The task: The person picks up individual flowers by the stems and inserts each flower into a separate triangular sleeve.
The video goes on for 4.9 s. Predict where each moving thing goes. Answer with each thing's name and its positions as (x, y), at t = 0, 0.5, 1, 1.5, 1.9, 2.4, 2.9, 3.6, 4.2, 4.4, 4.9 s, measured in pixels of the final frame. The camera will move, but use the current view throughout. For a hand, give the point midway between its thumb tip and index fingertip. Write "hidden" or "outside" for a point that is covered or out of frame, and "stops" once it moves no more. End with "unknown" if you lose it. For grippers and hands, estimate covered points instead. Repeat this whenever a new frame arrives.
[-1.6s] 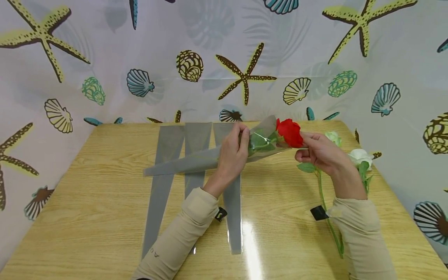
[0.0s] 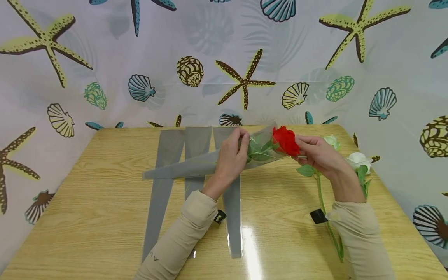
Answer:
red rose: (283, 141) (280, 145) (276, 146) (272, 149) (271, 149) (267, 138) (268, 134) (267, 121) (266, 128) stops
gray triangular plastic sleeve: (209, 163) (209, 163) (208, 164) (209, 164) (209, 164) (206, 162) (207, 163) (219, 161) stops
left hand: (249, 136) (250, 137) (250, 138) (250, 138) (251, 138) (244, 132) (244, 133) (237, 130) (238, 132) stops
right hand: (288, 140) (285, 143) (283, 140) (275, 147) (273, 148) (268, 151) (267, 148) (277, 125) (275, 132) (274, 134) (280, 126)

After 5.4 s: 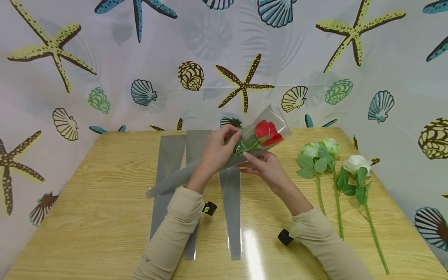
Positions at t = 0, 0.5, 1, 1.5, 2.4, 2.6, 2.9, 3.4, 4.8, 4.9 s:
red rose: (267, 133) (298, 107) (261, 117) (258, 131) (260, 134) stops
gray triangular plastic sleeve: (221, 159) (264, 147) (266, 165) (266, 176) (264, 186) (269, 195) stops
gray triangular plastic sleeve: (231, 188) (231, 188) (238, 195) (238, 199) (236, 193) (236, 193) (236, 195) (237, 196) (244, 162) (247, 161)
left hand: (242, 135) (246, 152) (256, 178) (257, 182) (237, 167) (238, 170) (237, 174) (238, 174) (241, 162) (242, 165)
right hand: (245, 151) (280, 131) (269, 141) (270, 148) (272, 149) (269, 148) (252, 157) (245, 162) (251, 154) (252, 154)

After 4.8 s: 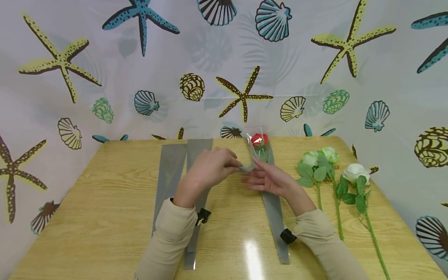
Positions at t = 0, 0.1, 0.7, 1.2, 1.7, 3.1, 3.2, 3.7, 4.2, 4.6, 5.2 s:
gray triangular plastic sleeve: (244, 168) (248, 167) (231, 186) (231, 185) (230, 194) (225, 188) (225, 188) (248, 180) (214, 167) (212, 166) (211, 170)
left hand: (241, 169) (243, 171) (241, 162) (244, 144) (241, 151) (248, 157) (250, 159) (263, 160) (256, 162) (257, 167) (257, 170)
right hand: (251, 161) (252, 161) (261, 154) (255, 157) (252, 162) (248, 159) (247, 162) (252, 165) (259, 160) (263, 162) (265, 162)

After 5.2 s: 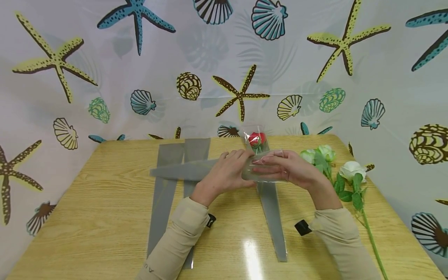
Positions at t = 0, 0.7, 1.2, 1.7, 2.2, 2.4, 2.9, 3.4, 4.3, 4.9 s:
pale green rose: (309, 158) (309, 158) (309, 158) (309, 158) (308, 164) (308, 165) (303, 157) (344, 117) (370, 105) (339, 114)
left hand: (255, 169) (254, 168) (251, 168) (250, 169) (250, 169) (250, 169) (250, 170) (248, 172) (247, 173) (249, 167)
right hand: (262, 161) (268, 154) (283, 151) (311, 167) (314, 182) (311, 181) (307, 171) (327, 136) (337, 123) (312, 129)

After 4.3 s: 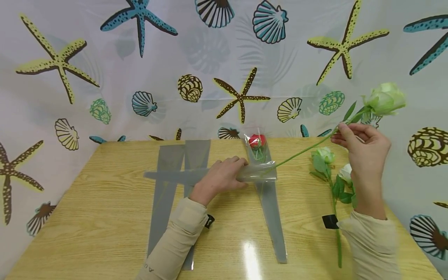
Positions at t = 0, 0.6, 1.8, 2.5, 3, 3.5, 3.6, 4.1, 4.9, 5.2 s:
pale green rose: (369, 108) (337, 117) (308, 129) (293, 134) (287, 138) (284, 135) (284, 135) (281, 137) (274, 139) (274, 141)
left hand: (247, 175) (249, 169) (250, 164) (250, 160) (249, 160) (249, 159) (249, 159) (248, 158) (245, 152) (246, 154)
right hand: (337, 126) (312, 131) (289, 138) (275, 147) (271, 151) (274, 145) (275, 144) (271, 147) (289, 133) (288, 135)

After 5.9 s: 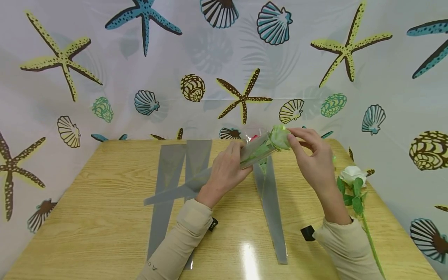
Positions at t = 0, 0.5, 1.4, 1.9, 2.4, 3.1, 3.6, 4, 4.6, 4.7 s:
left hand: (247, 155) (247, 155) (248, 155) (247, 155) (249, 155) (242, 148) stops
right hand: (286, 134) (286, 134) (286, 134) (285, 134) (288, 135) (283, 140) (282, 140) stops

